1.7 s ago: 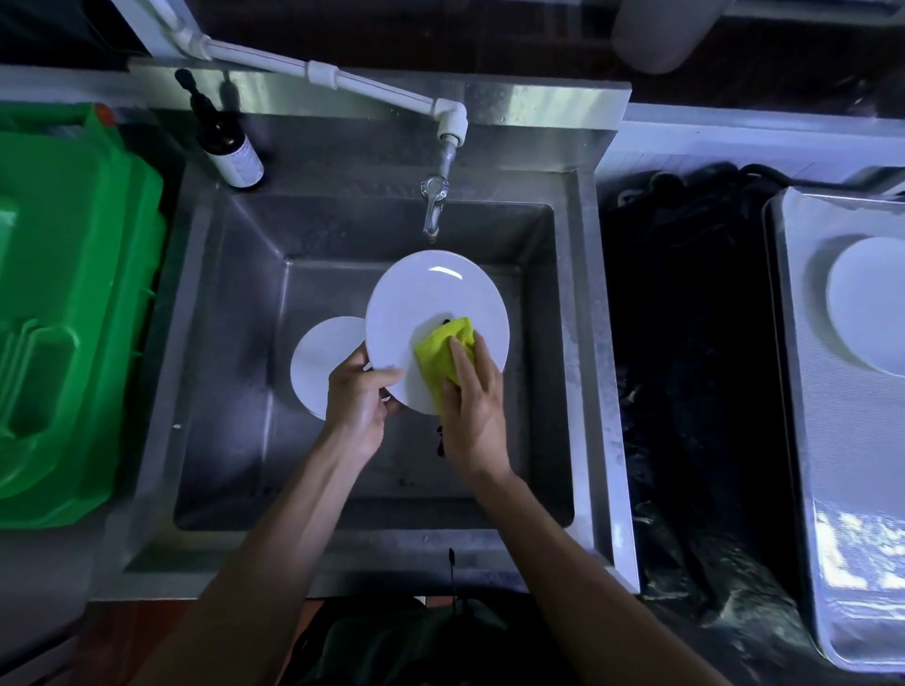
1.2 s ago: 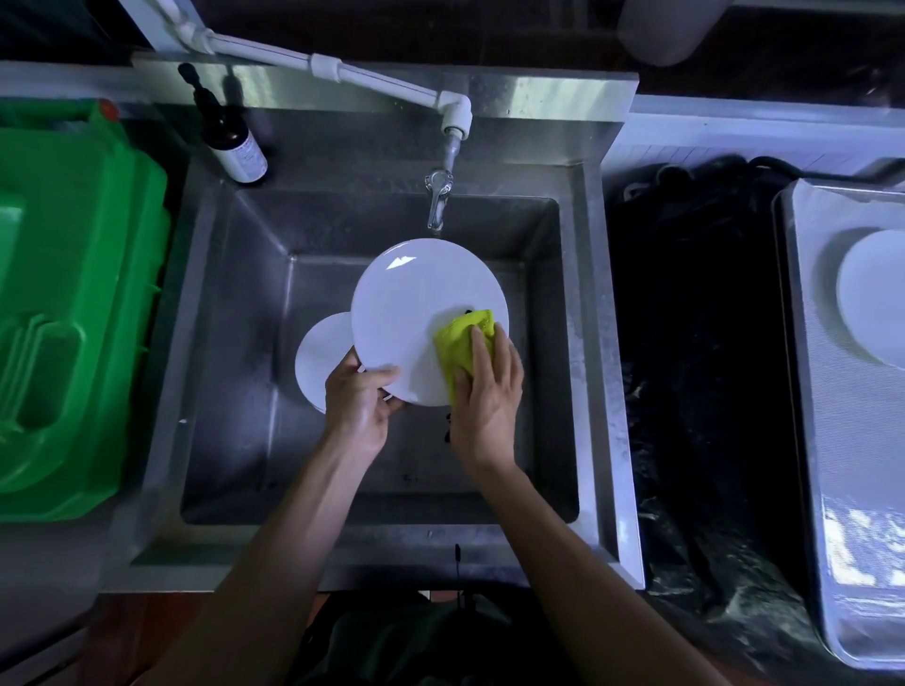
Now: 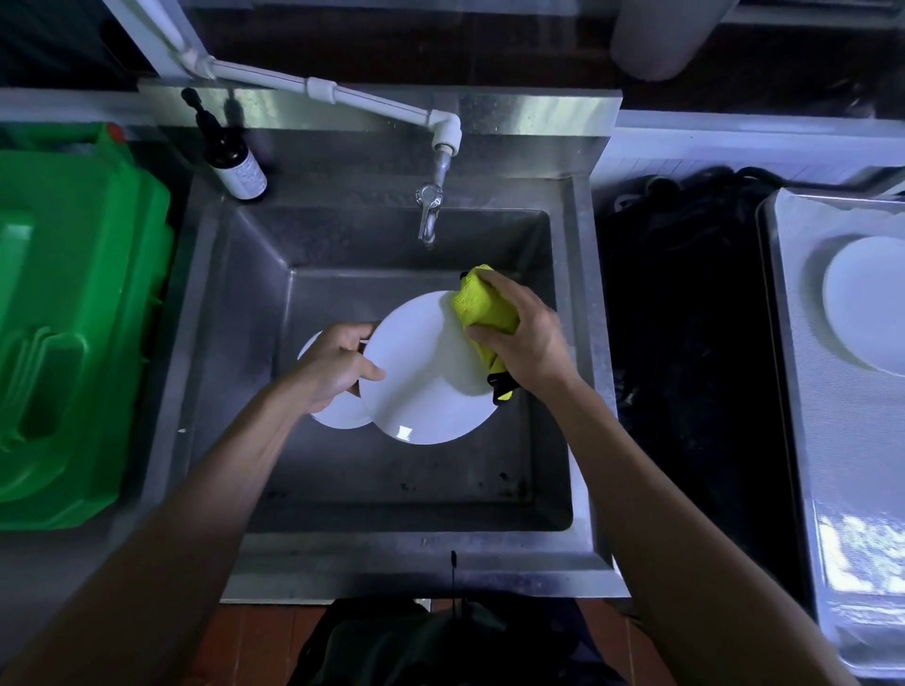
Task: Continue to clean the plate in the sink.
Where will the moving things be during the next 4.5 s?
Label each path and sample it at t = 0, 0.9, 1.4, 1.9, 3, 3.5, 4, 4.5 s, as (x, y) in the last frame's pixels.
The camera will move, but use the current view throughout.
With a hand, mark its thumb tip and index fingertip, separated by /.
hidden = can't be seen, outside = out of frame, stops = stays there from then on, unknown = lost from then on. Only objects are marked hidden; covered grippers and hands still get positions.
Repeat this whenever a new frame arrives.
yellow cleaning cloth: (484, 307) (479, 319) (480, 329) (460, 370) (441, 352) (492, 321) (472, 287) (396, 313)
white round plate: (434, 368) (442, 349) (438, 345) (413, 340) (415, 336) (423, 346) (441, 364) (440, 370)
left hand: (378, 377)/(405, 344) (393, 366)/(417, 337) (394, 319)/(428, 356) (395, 336)/(399, 332) (396, 349)/(400, 335) (396, 371)/(401, 346) (415, 387)/(421, 363) (416, 386)/(425, 365)
right hand: (473, 330)/(483, 271) (495, 340)/(478, 288) (499, 338)/(477, 297) (484, 386)/(449, 344) (442, 372)/(455, 333) (495, 322)/(505, 296) (477, 301)/(483, 266) (409, 338)/(395, 297)

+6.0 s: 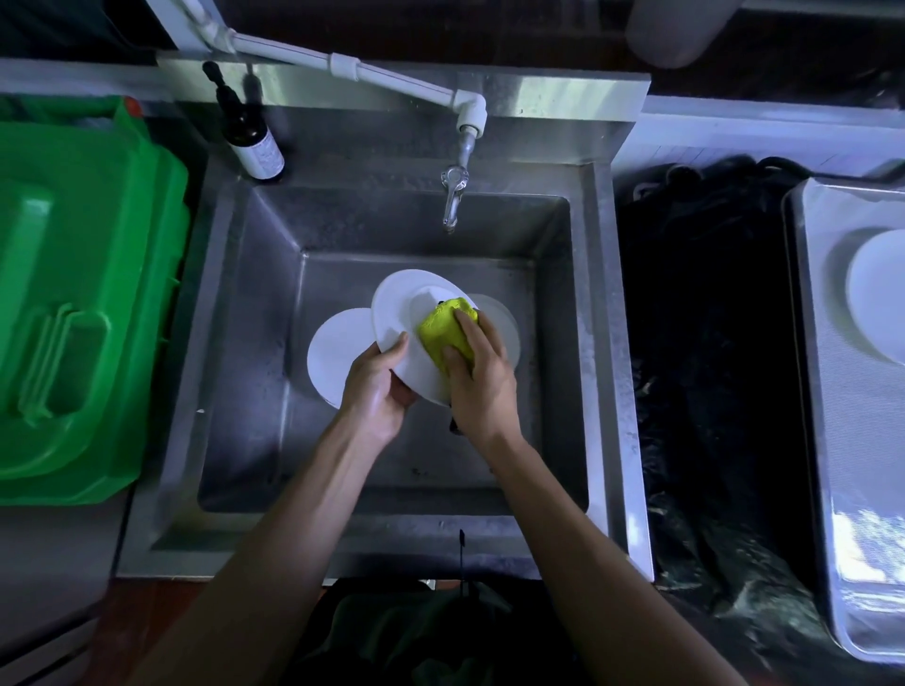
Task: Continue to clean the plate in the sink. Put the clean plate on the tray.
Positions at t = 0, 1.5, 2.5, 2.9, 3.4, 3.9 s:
yellow cleaning cloth: (445, 330) (485, 284) (544, 311) (744, 328) outside outside
white round plate: (428, 337) (421, 352) (480, 305) (712, 283) outside outside
left hand: (408, 337)/(419, 330) (408, 368)/(420, 351) (467, 325)/(470, 322) (626, 303)/(653, 297) (866, 304)/outside outside
right hand: (451, 345)/(458, 309) (480, 296)/(501, 265) (539, 340)/(558, 291) (738, 365)/(767, 311) outside outside

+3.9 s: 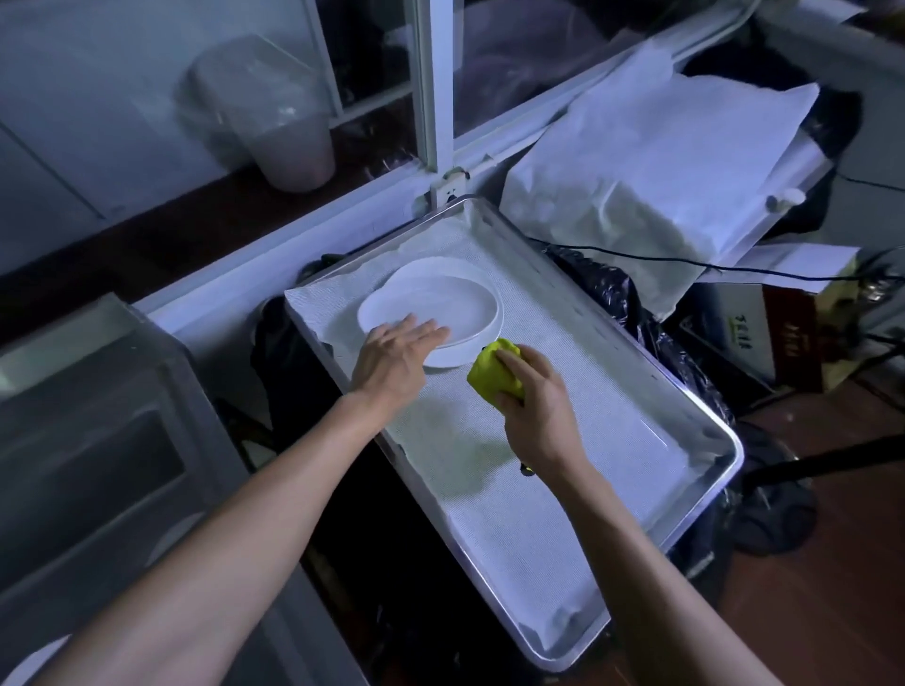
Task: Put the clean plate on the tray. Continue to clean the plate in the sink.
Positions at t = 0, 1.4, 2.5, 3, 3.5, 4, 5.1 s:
yellow cleaning cloth: (495, 371) (451, 405) (69, 594) (150, 560) (164, 564) (170, 584) outside
white round plate: (208, 576) (208, 576) (208, 576) (208, 576) (199, 576) (200, 593) (86, 653)
left hand: (407, 349)/(442, 327) (380, 426)/(380, 433) (44, 685)/(70, 659) (142, 609)/(134, 593) (139, 601)/(134, 588) (137, 627)/(137, 611) outside
right hand: (503, 399)/(497, 354) (454, 426)/(447, 380) (90, 612)/(70, 573) (165, 574)/(150, 543) (175, 579)/(165, 545) (179, 598)/(171, 563) outside

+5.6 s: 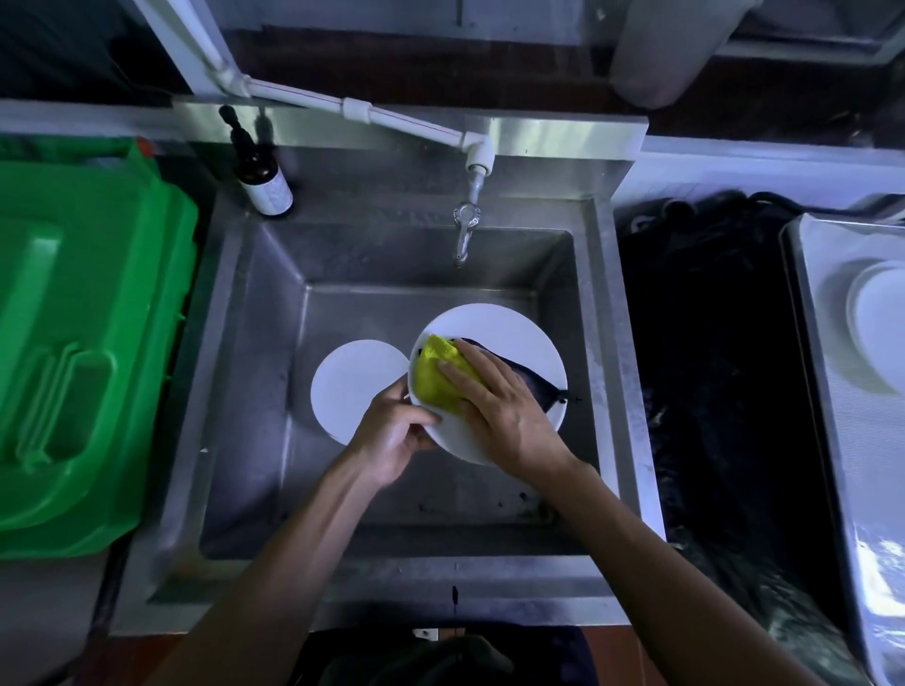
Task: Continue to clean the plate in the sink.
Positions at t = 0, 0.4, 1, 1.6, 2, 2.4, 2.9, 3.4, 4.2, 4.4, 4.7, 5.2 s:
yellow cleaning cloth: (440, 372) (426, 321) (500, 321) (457, 372) (454, 365) (491, 317) (436, 326) (423, 382) (512, 324) (508, 348) (459, 376) (505, 370)
white round plate: (488, 382) (483, 395) (465, 369) (458, 350) (447, 348) (461, 370) (482, 393) (478, 394) (469, 379) (463, 364) (464, 353) (469, 349)
left hand: (438, 423)/(450, 383) (428, 431)/(443, 388) (427, 410)/(433, 370) (424, 403)/(428, 360) (412, 404)/(417, 361) (422, 415)/(431, 380) (432, 427)/(446, 390) (426, 435)/(443, 402) (428, 420)/(435, 383) (426, 411)/(433, 376) (432, 379)/(434, 352) (432, 378)/(432, 352)
right hand: (458, 398)/(445, 359) (447, 345)/(434, 308) (515, 351)/(513, 311) (468, 409)/(471, 363) (470, 398)/(470, 357) (505, 346)/(503, 304) (458, 359)/(447, 317) (433, 413)/(432, 370) (521, 357)/(526, 315) (517, 383)/(523, 341) (465, 409)/(472, 367) (502, 395)/(524, 361)

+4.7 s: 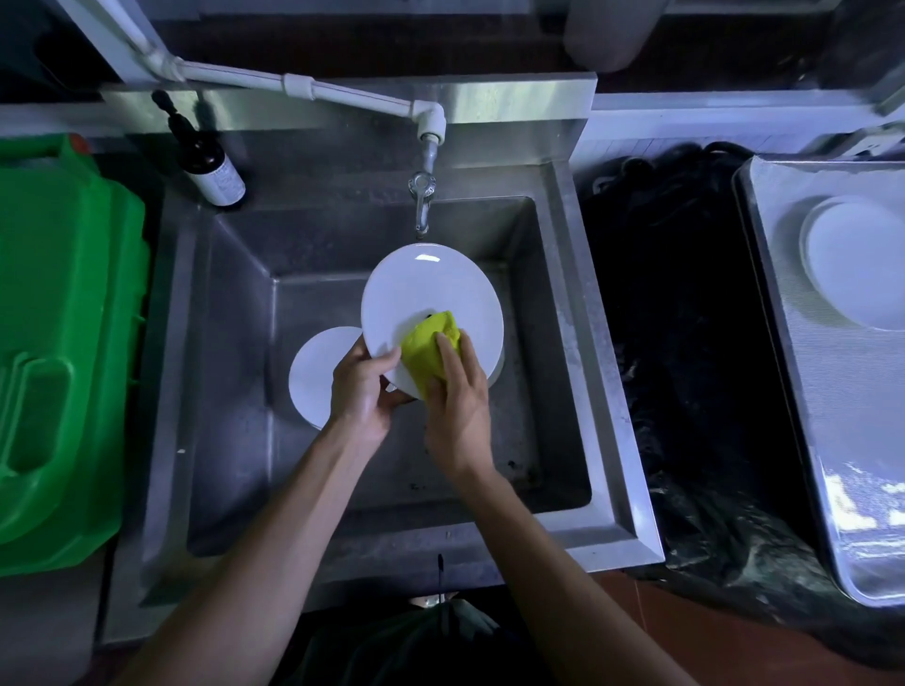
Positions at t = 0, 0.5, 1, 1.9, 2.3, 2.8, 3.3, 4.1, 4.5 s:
yellow cleaning cloth: (430, 347) (475, 336) (513, 309) (509, 284) (505, 289) (518, 287) (502, 315) (474, 312) (464, 301)
white round plate: (431, 322) (435, 318) (442, 330) (458, 347) (465, 343) (469, 309) (453, 312) (423, 327) (422, 317)
left hand: (403, 352)/(402, 325) (403, 352)/(400, 325) (405, 362)/(406, 338) (409, 351)/(425, 328) (415, 344)/(441, 318) (404, 343)/(428, 360) (426, 316)/(441, 318) (414, 329)/(407, 319) (418, 326)/(412, 314)
right hand: (439, 379)/(442, 336) (475, 361)/(493, 326) (501, 326)/(537, 285) (499, 313)/(517, 267) (500, 316)/(512, 278) (551, 309)/(538, 259) (538, 322)/(517, 278) (467, 342)/(492, 290) (469, 329)/(488, 269)

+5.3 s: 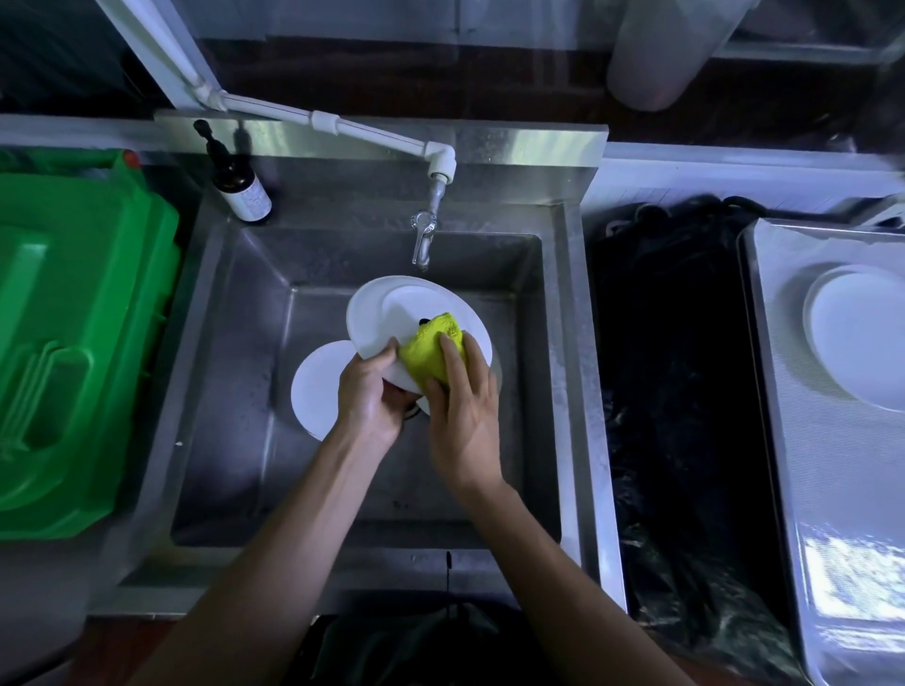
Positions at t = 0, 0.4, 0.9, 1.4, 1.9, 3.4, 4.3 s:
yellow cleaning cloth: (431, 349) (494, 335) (508, 305) (442, 306) (406, 327) (443, 356) (490, 312)
white round plate: (419, 335) (425, 348) (459, 372) (470, 396) (452, 390) (413, 343) (443, 387)
left hand: (399, 341)/(410, 335) (408, 362)/(412, 346) (432, 395)/(440, 373) (448, 406)/(455, 386) (429, 407)/(436, 384) (392, 352)/(407, 345) (409, 406)/(420, 384)
right hand: (436, 378)/(446, 338) (496, 357)/(511, 323) (515, 318)/(520, 287) (456, 337)/(451, 290) (425, 353)/(415, 310) (447, 383)/(458, 344) (499, 331)/(501, 295)

